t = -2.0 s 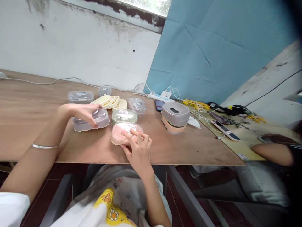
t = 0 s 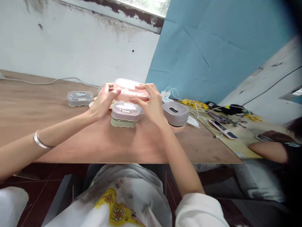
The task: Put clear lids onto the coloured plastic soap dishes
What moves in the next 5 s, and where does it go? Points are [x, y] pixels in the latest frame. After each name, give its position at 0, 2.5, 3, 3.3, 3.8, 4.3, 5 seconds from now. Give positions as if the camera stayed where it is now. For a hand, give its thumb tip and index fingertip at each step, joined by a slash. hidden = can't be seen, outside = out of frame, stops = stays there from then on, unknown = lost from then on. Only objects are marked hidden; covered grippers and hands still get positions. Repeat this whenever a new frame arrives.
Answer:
pink soap dish with clear lid: [131, 90] [131, 83] stops
purple slotted soap dish: [176, 112] [176, 112] [176, 112] [173, 110] [186, 97] [134, 125] [129, 139]
cream soap dish base: [97, 102] [97, 102] [96, 104] [98, 103] [111, 102] [130, 138] [128, 151]
left hand: [119, 90]/[118, 89] [125, 68]/[116, 70] [105, 105]/[93, 94] [105, 109]/[93, 97] [111, 111]/[103, 91] [122, 144]/[128, 126] [121, 148]/[121, 131]
right hand: [132, 98]/[134, 90] [145, 73]/[146, 76] [163, 109]/[176, 98] [167, 112]/[182, 101] [181, 109]/[190, 97] [139, 131]/[136, 117] [132, 157]/[133, 129]

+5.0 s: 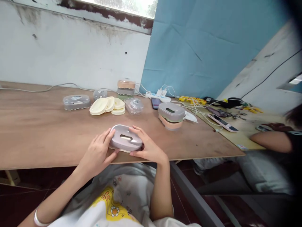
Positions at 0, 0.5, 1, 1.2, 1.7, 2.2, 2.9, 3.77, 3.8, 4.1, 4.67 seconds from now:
purple slotted soap dish: [126, 138] [123, 139] [123, 140] [121, 140] [123, 142] [123, 141] [123, 141] [145, 130] [148, 129] [152, 127] [152, 127]
clear lid with sticker: [134, 105] [132, 105] [133, 103] [126, 127] [124, 136] [124, 137] [123, 136] [146, 126] [149, 126] [152, 123] [152, 123]
left hand: [117, 149]/[116, 131] [115, 151]/[117, 137] [115, 151]/[115, 139] [116, 150]/[111, 135] [117, 150]/[113, 129] [116, 151]/[112, 132] [116, 150]/[111, 130] [116, 151]/[115, 139] [116, 151]/[115, 138] [115, 150]/[115, 133] [103, 113]/[94, 111]
right hand: [129, 156]/[129, 128] [129, 105]/[135, 97] [129, 114]/[136, 105] [126, 137]/[132, 124] [131, 152]/[130, 137] [132, 151]/[131, 134] [129, 153]/[130, 135] [143, 137]/[152, 126] [144, 136]/[154, 125] [138, 124]/[140, 113] [167, 116]/[178, 105]

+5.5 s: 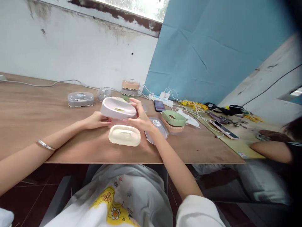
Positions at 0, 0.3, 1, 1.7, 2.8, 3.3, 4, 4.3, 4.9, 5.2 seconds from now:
purple slotted soap dish: [118, 109] [122, 130] [127, 138] [126, 139] [126, 138] [124, 135] [123, 135] [141, 130] [158, 126] [158, 125]
cream soap dish base: [125, 136] [125, 136] [125, 149] hidden hidden hidden hidden hidden hidden hidden
clear lid with sticker: [143, 106] [143, 106] [143, 106] [143, 106] [125, 134] [124, 131] [124, 131] [143, 126] [160, 122] [159, 121]
right hand: [123, 121]/[129, 99] [129, 142]/[126, 114] [129, 155]/[130, 133] [118, 131]/[121, 115] [135, 150]/[124, 130] [133, 143]/[120, 126] [125, 148]/[124, 128] [136, 140]/[150, 127] [150, 133]/[170, 121] [150, 136]/[171, 122]

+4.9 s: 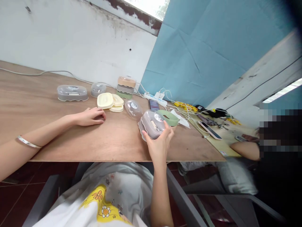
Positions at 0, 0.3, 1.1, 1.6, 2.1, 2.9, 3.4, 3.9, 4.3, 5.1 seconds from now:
purple slotted soap dish: [148, 132] [148, 132] [148, 130] [152, 127] [153, 102] [140, 98] [141, 101] stops
purple slotted soap dish: [153, 125] [152, 124] [152, 123] [159, 121] [158, 96] [141, 94] stops
clear lid with sticker: [155, 121] [154, 120] [153, 119] [162, 116] [160, 92] [141, 91] stops
green slotted soap dish: [169, 117] [169, 117] [169, 117] [169, 117] [169, 117] [169, 117] [169, 117] [169, 117] [163, 116] [101, 130]
cream soap dish base: [105, 100] [105, 100] [105, 100] [105, 100] [105, 100] [105, 100] [105, 101] [108, 115] [107, 115] hidden
clear lid with sticker: [134, 108] [134, 108] [134, 108] [134, 108] [134, 108] [134, 108] [132, 108] [164, 101] [165, 113] [104, 125]
left hand: [104, 121]/[104, 120] [104, 121]/[104, 120] [105, 122]/[104, 120] [104, 121]/[104, 120] [104, 121]/[104, 120] [104, 121]/[104, 121] [102, 116]/[104, 111] [106, 124]/[107, 123] [103, 116]/[103, 112] [100, 108]/[102, 106]
right hand: [144, 131]/[164, 120] [144, 135]/[165, 121] [142, 134]/[164, 122] [149, 128]/[172, 123] [150, 104]/[170, 96] [140, 103]/[148, 91] [131, 116]/[137, 103] [162, 108]/[169, 103] [161, 118]/[172, 112] [111, 141]/[112, 123]

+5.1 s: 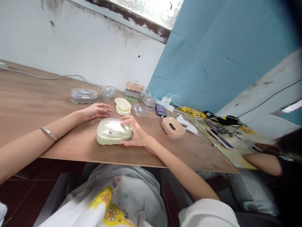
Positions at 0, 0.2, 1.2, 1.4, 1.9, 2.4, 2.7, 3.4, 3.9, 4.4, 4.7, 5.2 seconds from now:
green slotted soap dish: [114, 133] [112, 133] [117, 132] [117, 132] [118, 133] [120, 133] [121, 134] [150, 120] [154, 123] stops
clear lid with sticker: [115, 128] [113, 128] [118, 128] [118, 127] [118, 128] [121, 129] [121, 129] [150, 117] [155, 119] stops
pink slotted soap dish: [173, 127] [173, 127] [173, 127] [173, 127] [173, 127] [173, 127] [173, 127] [173, 127] [173, 127] [172, 126] [177, 120] [111, 129]
left hand: [110, 111]/[111, 109] [110, 110]/[112, 109] [101, 140]/[123, 123] [100, 139]/[120, 122] [101, 139]/[118, 121] [101, 140]/[117, 122] [109, 132]/[120, 119] [113, 126]/[117, 117] [114, 126]/[117, 117] [113, 126]/[116, 118] [113, 126]/[117, 118] [113, 123]/[117, 117]
right hand: [120, 144]/[121, 126] [118, 144]/[118, 127] [124, 144]/[117, 126] [124, 144]/[117, 126] [124, 145]/[117, 126] [128, 146]/[121, 126] [127, 145]/[120, 124] [150, 127]/[153, 117] [139, 109]/[141, 103] [170, 134]/[179, 122] [178, 125]/[191, 119] [126, 137]/[126, 116]

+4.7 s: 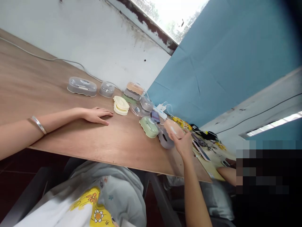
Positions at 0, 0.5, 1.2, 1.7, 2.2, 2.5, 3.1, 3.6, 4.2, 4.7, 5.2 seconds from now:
pink slotted soap dish: [174, 129] [118, 129] [120, 129] [118, 116] [120, 118] [120, 118] [120, 118] [119, 119] [118, 120] [120, 125] [120, 126]
cream soap dish base: [121, 103] [121, 103] [119, 103] [111, 123] [116, 127] [114, 125] [114, 125] [112, 125] hidden hidden hidden
clear lid with sticker: [136, 111] [136, 111] [136, 111] [136, 111] [136, 111] [136, 111] [136, 111] [136, 111] [138, 109] [135, 109] [123, 121]
left hand: [110, 124]/[114, 116] [110, 120]/[114, 115] [108, 129]/[120, 116] [112, 109]/[112, 101] [109, 121]/[119, 107] [111, 118]/[118, 106] [113, 119]/[116, 107] [115, 115]/[117, 107] [111, 123]/[116, 108] [109, 129]/[118, 113] [109, 128]/[118, 109]
right hand: [171, 133]/[183, 129] [122, 137]/[125, 116] [118, 106]/[123, 101] [118, 133]/[134, 110] [120, 130]/[124, 118] [119, 128]/[124, 122] [118, 129]/[124, 122] [119, 127]/[125, 123] [133, 111]/[140, 105] [131, 112]/[137, 107] [122, 129]/[124, 116]

